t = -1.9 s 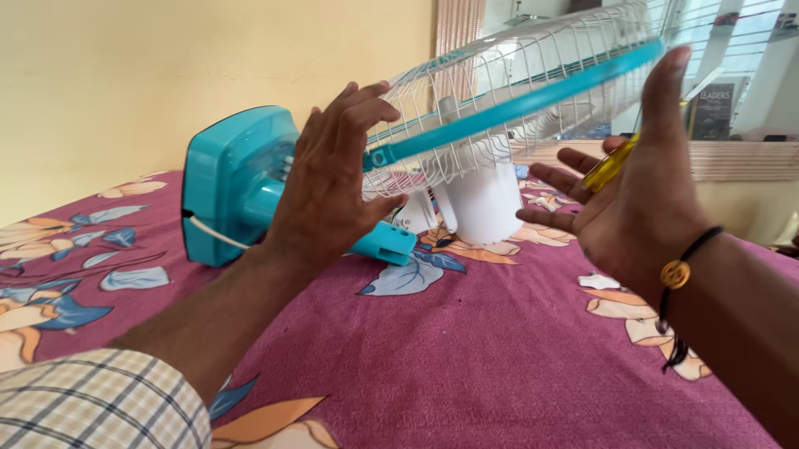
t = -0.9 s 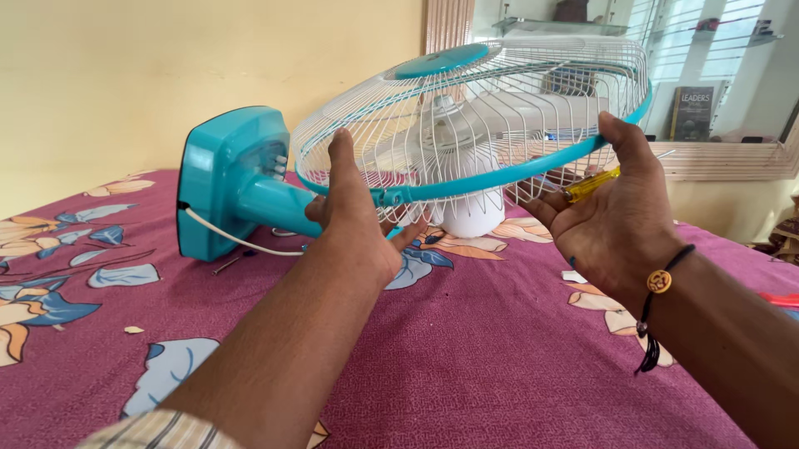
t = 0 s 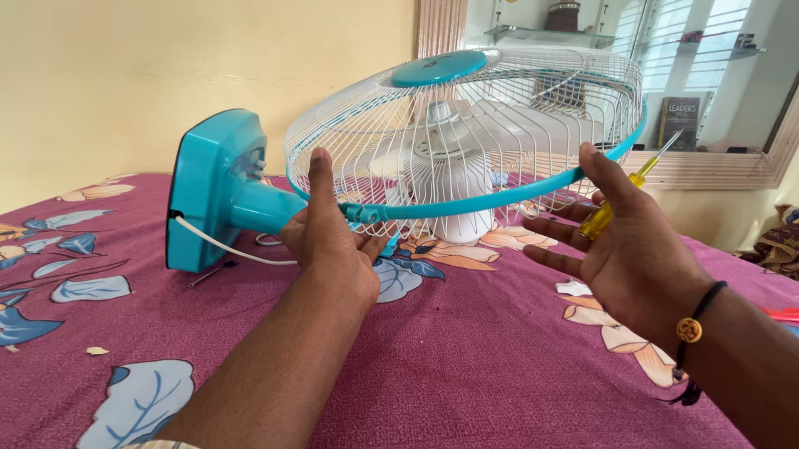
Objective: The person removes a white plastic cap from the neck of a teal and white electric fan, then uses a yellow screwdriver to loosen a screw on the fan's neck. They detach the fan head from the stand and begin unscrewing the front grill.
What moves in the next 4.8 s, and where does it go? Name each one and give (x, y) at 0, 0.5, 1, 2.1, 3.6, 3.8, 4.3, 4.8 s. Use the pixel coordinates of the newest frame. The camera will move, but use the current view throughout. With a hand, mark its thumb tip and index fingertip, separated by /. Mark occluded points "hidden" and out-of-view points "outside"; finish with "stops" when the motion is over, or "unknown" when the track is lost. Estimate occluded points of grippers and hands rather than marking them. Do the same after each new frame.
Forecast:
yellow screwdriver: (621, 197) (546, 187) (496, 211) (430, 212) (415, 238) (415, 238) (413, 232) (411, 225)
left hand: (321, 151)/(324, 201) (316, 145)/(320, 189) (311, 146)/(322, 185) (322, 123)/(335, 183) (325, 135)/(341, 182) stops
right hand: (585, 145)/(563, 176) (570, 201)/(548, 229) (500, 230)/(502, 227) (449, 213)/(430, 225) (435, 239)/(424, 261) (433, 244)/(419, 247) (426, 220)/(425, 237) (431, 218)/(424, 236)

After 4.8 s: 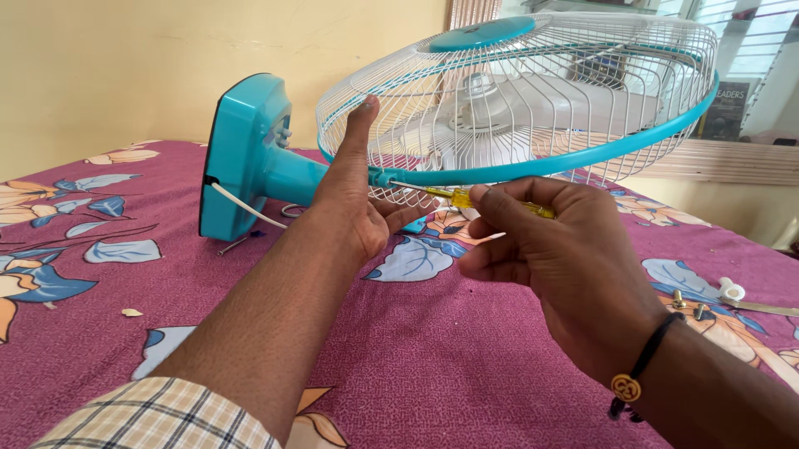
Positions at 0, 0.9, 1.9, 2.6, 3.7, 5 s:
yellow screwdriver: (462, 197) (454, 202) (478, 197) (461, 213) (447, 195) (457, 213)
left hand: (370, 97)/(379, 151) (379, 99)/(370, 160) (375, 89)/(376, 155) (373, 91)/(387, 155) (377, 95)/(379, 168) (373, 94)/(378, 165)
right hand: (486, 189)/(474, 210) (459, 193)/(465, 225) (499, 197)/(487, 210) (490, 201)/(479, 233) (453, 194)/(463, 199) (480, 195)/(458, 232)

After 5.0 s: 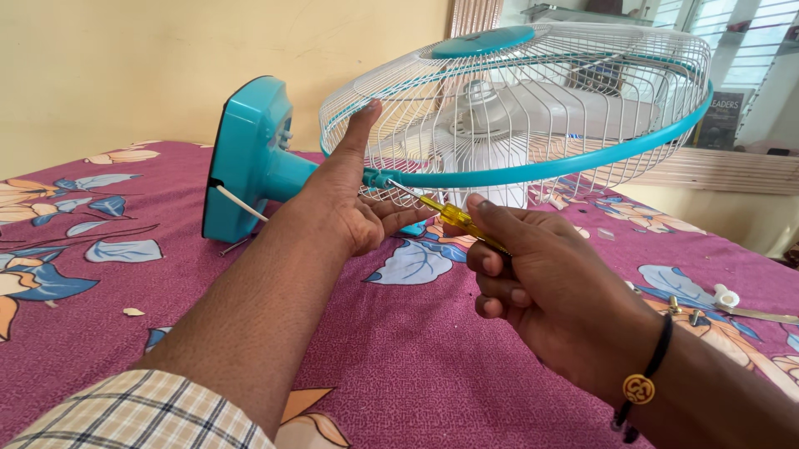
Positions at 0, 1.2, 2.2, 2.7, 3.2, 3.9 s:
yellow screwdriver: (453, 216) (431, 191) (450, 213) (446, 203) (439, 197) (458, 198)
left hand: (372, 98)/(376, 168) (374, 96)/(378, 169) (371, 95)/(387, 161) (372, 97)/(379, 166) (375, 95)/(381, 166) (349, 140)/(364, 170)
right hand: (476, 198)/(454, 234) (454, 208)/(448, 192) (476, 206)/(462, 251) (465, 202)/(445, 230) (472, 219)/(446, 187) (469, 217)/(466, 198)

